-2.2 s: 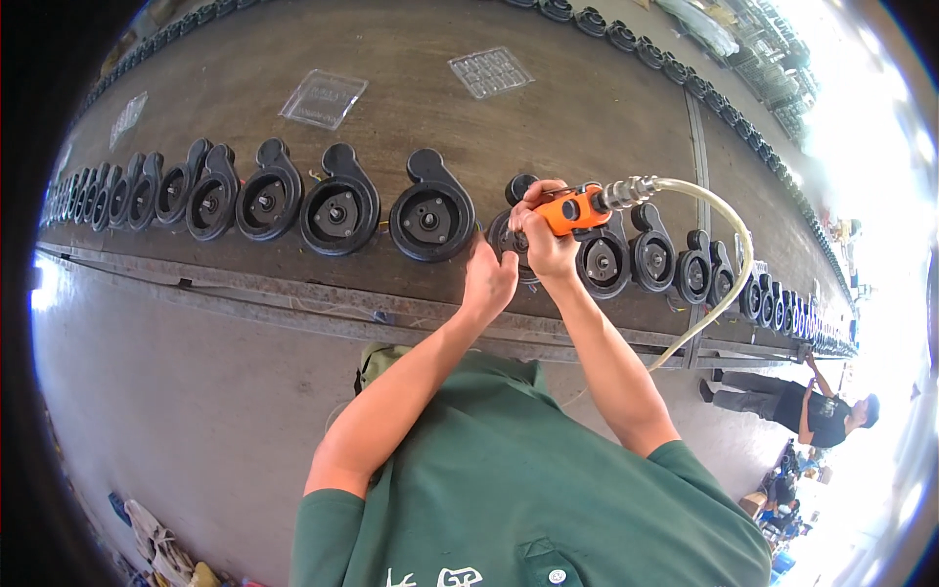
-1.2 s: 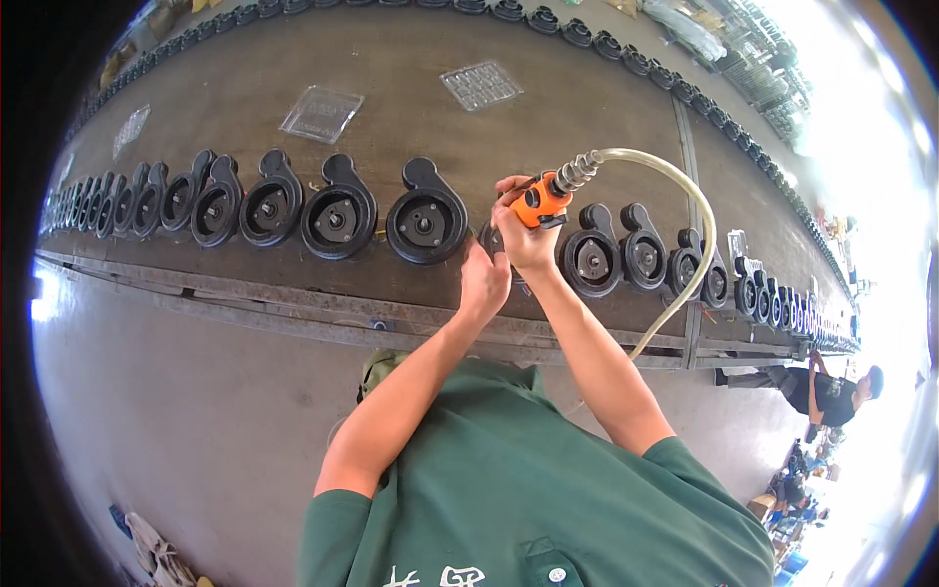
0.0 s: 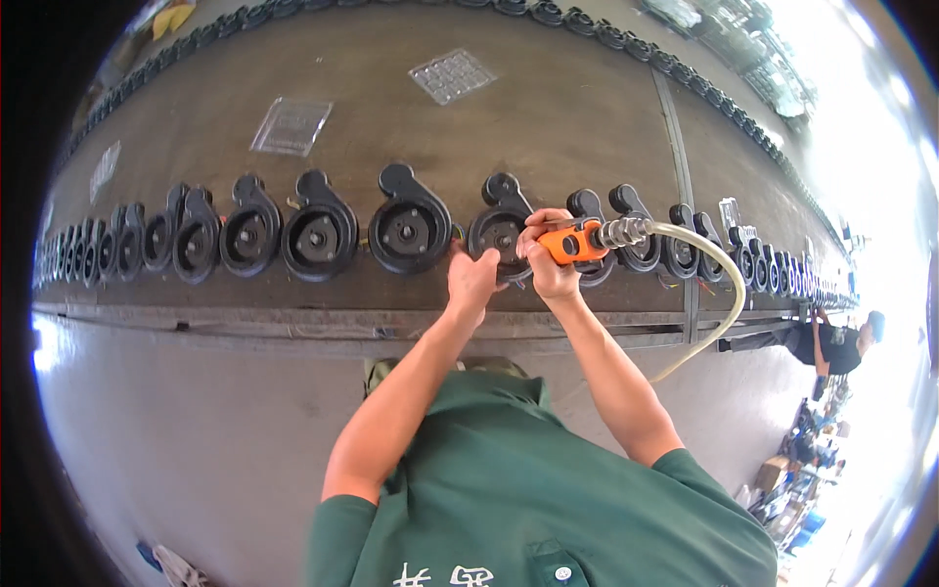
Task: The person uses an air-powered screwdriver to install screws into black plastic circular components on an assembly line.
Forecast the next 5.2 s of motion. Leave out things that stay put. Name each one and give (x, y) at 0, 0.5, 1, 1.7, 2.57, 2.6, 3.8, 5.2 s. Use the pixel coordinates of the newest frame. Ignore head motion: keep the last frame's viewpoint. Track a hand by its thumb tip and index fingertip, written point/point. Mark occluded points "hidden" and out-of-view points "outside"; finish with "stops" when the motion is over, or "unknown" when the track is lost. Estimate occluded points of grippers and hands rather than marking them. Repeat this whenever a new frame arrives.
orange pneumatic screwdriver: (572, 242) (654, 281) (701, 276) (707, 271) (660, 231) (657, 232) (639, 200) (650, 241)
black plastic circular component: (500, 241) (505, 241) (577, 250) (577, 249) (572, 250) (571, 251) (576, 253) (579, 255)
left hand: (493, 253)/(486, 241) (504, 272)/(497, 264) (565, 267)/(562, 241) (547, 253)/(566, 239) (559, 267)/(564, 234) (560, 266)/(563, 236) (560, 263)/(556, 246) (560, 253)/(563, 243)
right hand: (526, 240)/(533, 220) (611, 257)/(620, 239) (675, 260)/(676, 247) (683, 258)/(684, 248) (631, 222)/(639, 211) (627, 222)/(633, 212) (605, 204)/(613, 193) (613, 240)/(619, 226)

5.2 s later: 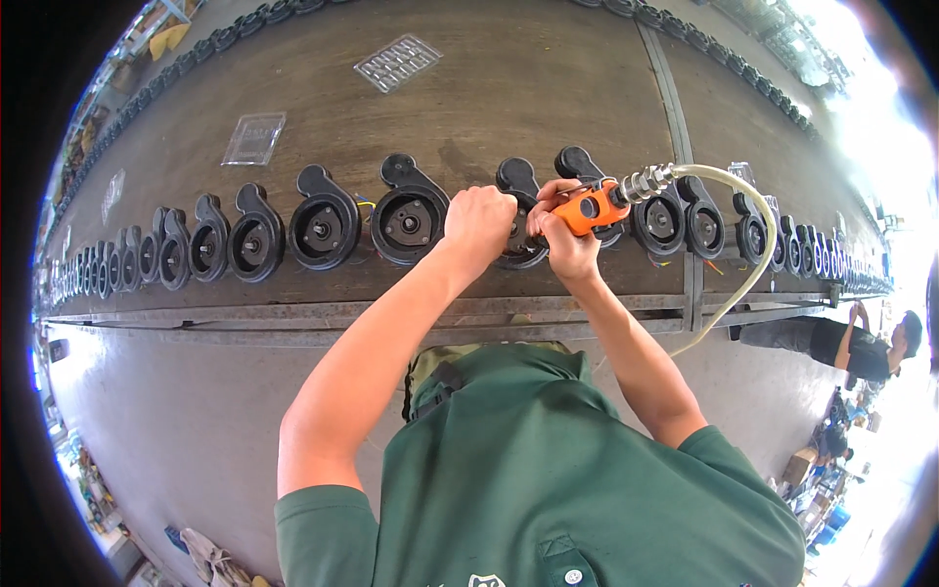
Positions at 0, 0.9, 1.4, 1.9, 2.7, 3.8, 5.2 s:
orange pneumatic screwdriver: (590, 210) (567, 176) (561, 174) (548, 179) (532, 178) (590, 175) (584, 229)
left hand: (496, 232)/(497, 221) (503, 241)/(474, 230) (500, 236)/(483, 225) (503, 236)/(492, 229) (501, 235)/(489, 229) (496, 235)/(479, 223) (493, 236)/(476, 225)
right hand: (539, 212)/(545, 196) (516, 185)/(517, 163) (512, 184)/(512, 164) (498, 191)/(500, 173) (486, 193)/(487, 179) (543, 180)/(544, 160) (535, 233)/(539, 215)

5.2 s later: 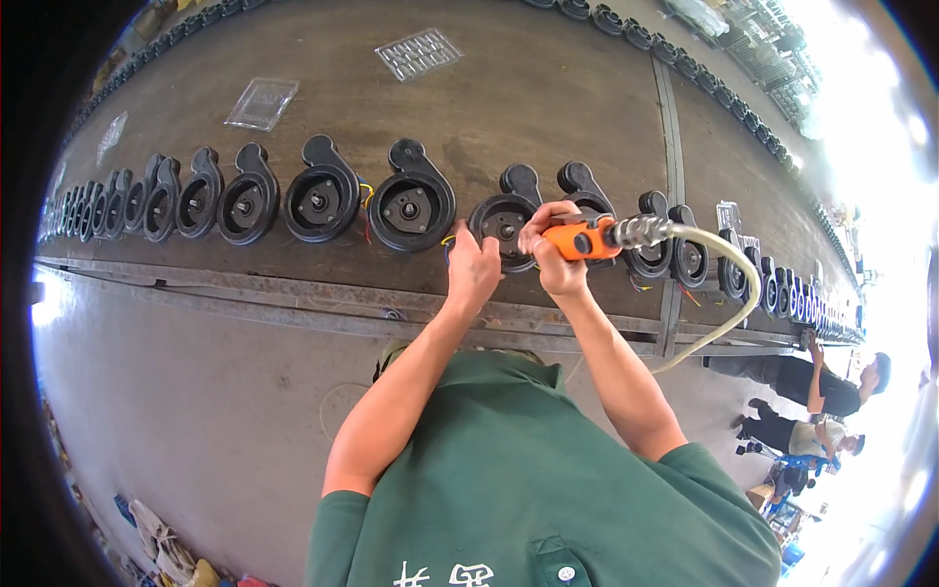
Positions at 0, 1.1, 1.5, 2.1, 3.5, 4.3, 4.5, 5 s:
orange pneumatic screwdriver: (581, 239) (690, 312) (685, 309) (690, 233) (658, 189) (652, 173) (645, 166) (675, 210)
left hand: (486, 237)/(469, 224) (558, 238)/(562, 213) (567, 225)/(578, 204) (566, 243)/(573, 206) (566, 245)/(561, 220) stops
right hand: (533, 237)/(540, 219) (662, 290)/(671, 274) (659, 289)/(668, 274) (657, 216)/(665, 201) (621, 181)/(628, 174) (616, 170)/(623, 162) (611, 169)/(615, 159) (636, 206)/(641, 192)

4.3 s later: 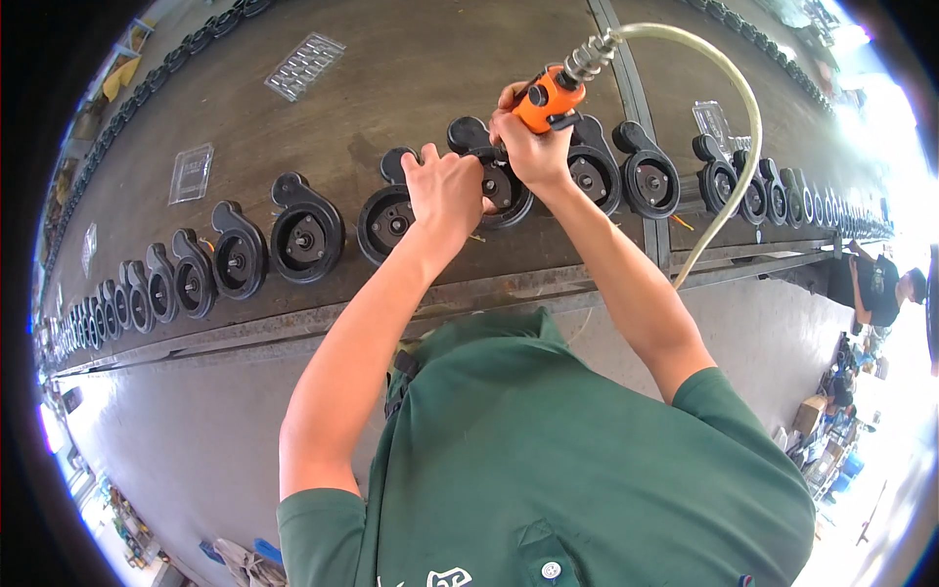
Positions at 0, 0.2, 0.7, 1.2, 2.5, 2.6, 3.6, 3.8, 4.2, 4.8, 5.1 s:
orange pneumatic screwdriver: (546, 100) (534, 95) (589, 137) (578, 154) (544, 134) (544, 134) (515, 141) (518, 137) (500, 134) (494, 134) (524, 164)
left hand: (482, 206)/(469, 184) (484, 206)/(470, 183) (487, 207)/(471, 184) (478, 202)/(469, 187) (490, 204)/(497, 220) (490, 204)/(497, 222) (492, 201)/(502, 219) stops
right hand: (498, 114)/(502, 101) (490, 115)/(491, 101) (534, 148)/(536, 129) (526, 165)/(529, 146) (492, 148)/(491, 128) (492, 150)/(490, 129) (464, 160)/(466, 138) (467, 157)/(469, 137) (458, 157)/(459, 144) (453, 157)/(454, 140) (466, 171)/(466, 153)

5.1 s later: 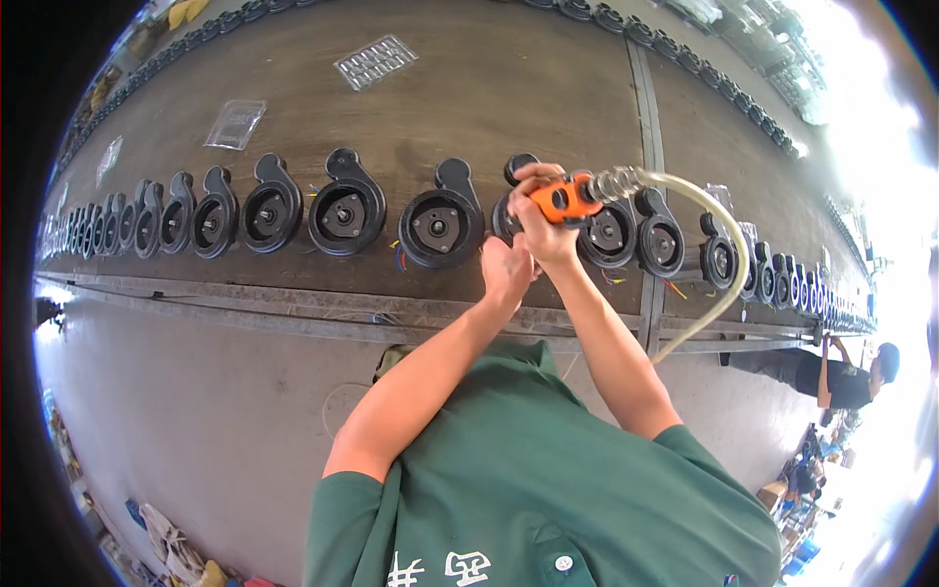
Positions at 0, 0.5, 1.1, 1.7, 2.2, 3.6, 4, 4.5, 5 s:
orange pneumatic screwdriver: (565, 200) (618, 203) (600, 219) (627, 196) (606, 162) (594, 157) (605, 157) (674, 329) (545, 377)
left hand: (523, 232)/(527, 254) (519, 232)/(525, 251) (517, 235)/(525, 256) (520, 231)/(527, 248) (532, 233)/(532, 244) (534, 230)/(534, 243) (528, 222)/(526, 232) (529, 235)/(531, 258) (370, 367)/(377, 368)
right hand: (515, 194)/(518, 178) (574, 198)/(577, 178) (558, 214)/(562, 199) (574, 188)/(577, 164) (564, 161)/(568, 144) (552, 161)/(557, 144) (568, 154)/(576, 135) (637, 305)/(645, 288) (504, 377)/(504, 357)

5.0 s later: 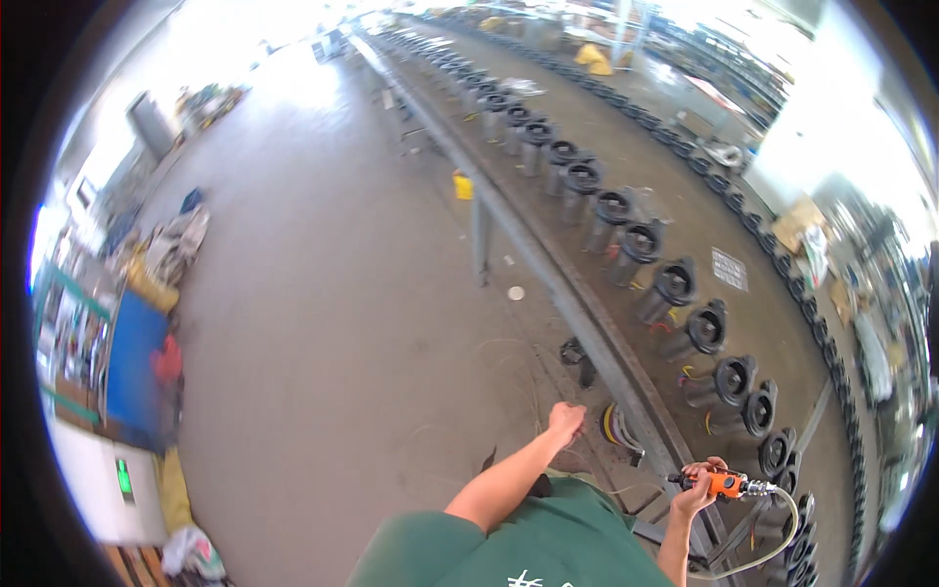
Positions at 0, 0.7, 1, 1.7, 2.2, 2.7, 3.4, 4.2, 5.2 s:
orange pneumatic screwdriver: (723, 484) (578, 372) (614, 402) (751, 532) (778, 536) (800, 517) (805, 480) (809, 473) (812, 462)
black plastic circular component: (775, 452) (775, 452) (775, 452) (775, 452) (775, 452) (769, 454) (764, 455) (759, 457) (739, 409)
left hand: (583, 408)/(582, 414) (402, 522)/(403, 523) (451, 567)/(451, 570) (541, 462)/(538, 462) (766, 433)/(768, 427) (756, 456)/(771, 439) (754, 454)/(767, 445) (750, 453)/(757, 443) (751, 455)/(759, 445)
right hand: (704, 470)/(713, 459) (556, 363)/(557, 368) (613, 386)/(609, 392) (740, 518)/(738, 511) (773, 520)/(776, 513) (796, 496)/(802, 491) (802, 460)/(808, 457) (802, 454)/(809, 450) (804, 445)/(811, 442)

